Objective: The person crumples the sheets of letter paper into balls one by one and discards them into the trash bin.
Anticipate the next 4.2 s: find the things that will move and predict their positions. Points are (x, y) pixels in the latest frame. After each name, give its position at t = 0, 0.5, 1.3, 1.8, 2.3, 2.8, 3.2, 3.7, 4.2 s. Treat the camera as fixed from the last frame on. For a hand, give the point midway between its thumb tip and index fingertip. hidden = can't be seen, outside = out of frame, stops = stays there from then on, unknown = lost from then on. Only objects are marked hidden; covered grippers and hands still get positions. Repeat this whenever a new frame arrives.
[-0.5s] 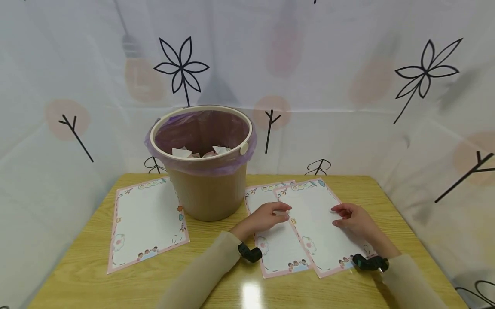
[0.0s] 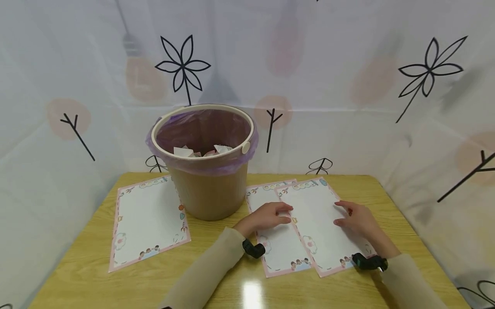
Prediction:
white letter paper with pink border: (321, 222) (309, 216) (307, 212) (305, 209) (306, 204) (303, 204) (304, 202) (303, 200) (300, 203)
left hand: (300, 215) (301, 215) (306, 207) (308, 203) stops
right hand: (343, 215) (331, 211) (325, 205) (321, 203) (322, 198) (320, 194) (318, 190) (312, 191) (309, 194)

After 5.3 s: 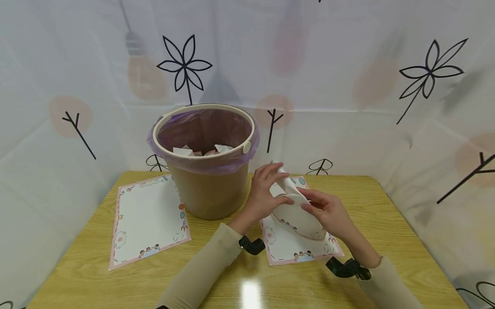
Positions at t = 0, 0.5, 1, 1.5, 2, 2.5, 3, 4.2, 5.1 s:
left hand: (298, 188) (293, 195) (292, 194) (297, 192) (305, 198) (299, 197) (298, 197) (296, 201) (293, 200)
right hand: (307, 199) (305, 199) (308, 195) (308, 194) (305, 194) (305, 195) (304, 195) (305, 200) (299, 205)

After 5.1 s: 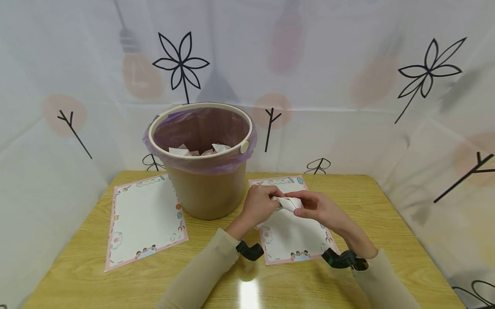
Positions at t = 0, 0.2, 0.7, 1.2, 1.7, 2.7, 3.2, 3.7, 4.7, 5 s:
left hand: (291, 200) (291, 200) (293, 199) (299, 202) (302, 198) (292, 190) (295, 196) (297, 198) stops
right hand: (297, 205) (296, 207) (297, 205) (302, 203) (305, 199) (301, 198) (300, 205) (300, 209) (306, 209) (305, 208)

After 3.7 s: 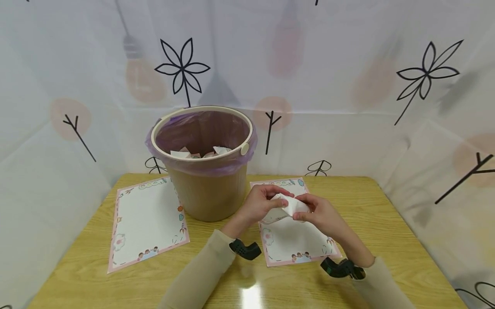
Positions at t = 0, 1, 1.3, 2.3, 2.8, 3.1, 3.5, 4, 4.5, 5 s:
right hand: (300, 210) (306, 211) (306, 209) (304, 201) (308, 204) (309, 206) (305, 207) (301, 204) (305, 201) (301, 200)

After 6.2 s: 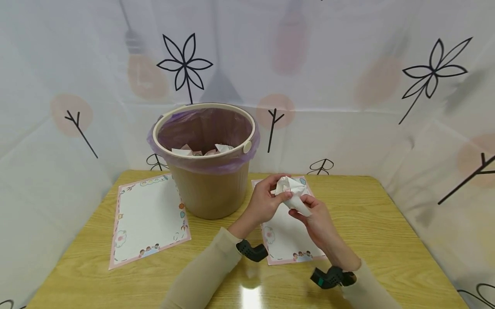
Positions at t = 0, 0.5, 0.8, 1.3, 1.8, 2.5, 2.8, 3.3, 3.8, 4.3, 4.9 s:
white letter paper with pink border: (292, 192) (290, 189) (291, 191) (292, 196) (294, 201) (294, 205) (297, 204) (302, 203) (306, 195) (306, 187) (305, 175)
left hand: (299, 185) (294, 181) (297, 185) (297, 191) (298, 194) (295, 198) (283, 200) (247, 216) (207, 207) (163, 164) (155, 132)
right hand: (301, 203) (308, 193) (301, 197) (301, 200) (302, 202) (302, 206) (307, 206) (311, 204) (317, 197) (320, 189) (319, 176)

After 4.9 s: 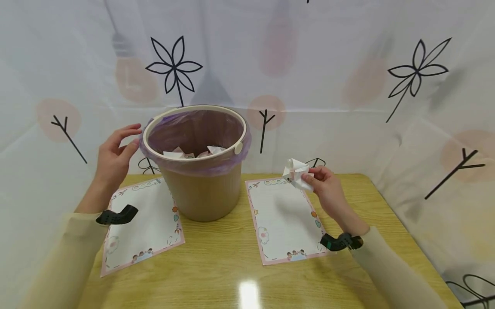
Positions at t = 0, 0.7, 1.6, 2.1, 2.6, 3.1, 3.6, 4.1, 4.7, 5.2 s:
white letter paper with pink border: (297, 174) (287, 152) (273, 120) (261, 111) (244, 113) (228, 121) (222, 130) hidden hidden hidden
right hand: (311, 175) (301, 152) (287, 117) (275, 106) (256, 104) (237, 110) (227, 119) (226, 118) (245, 120) (281, 130)

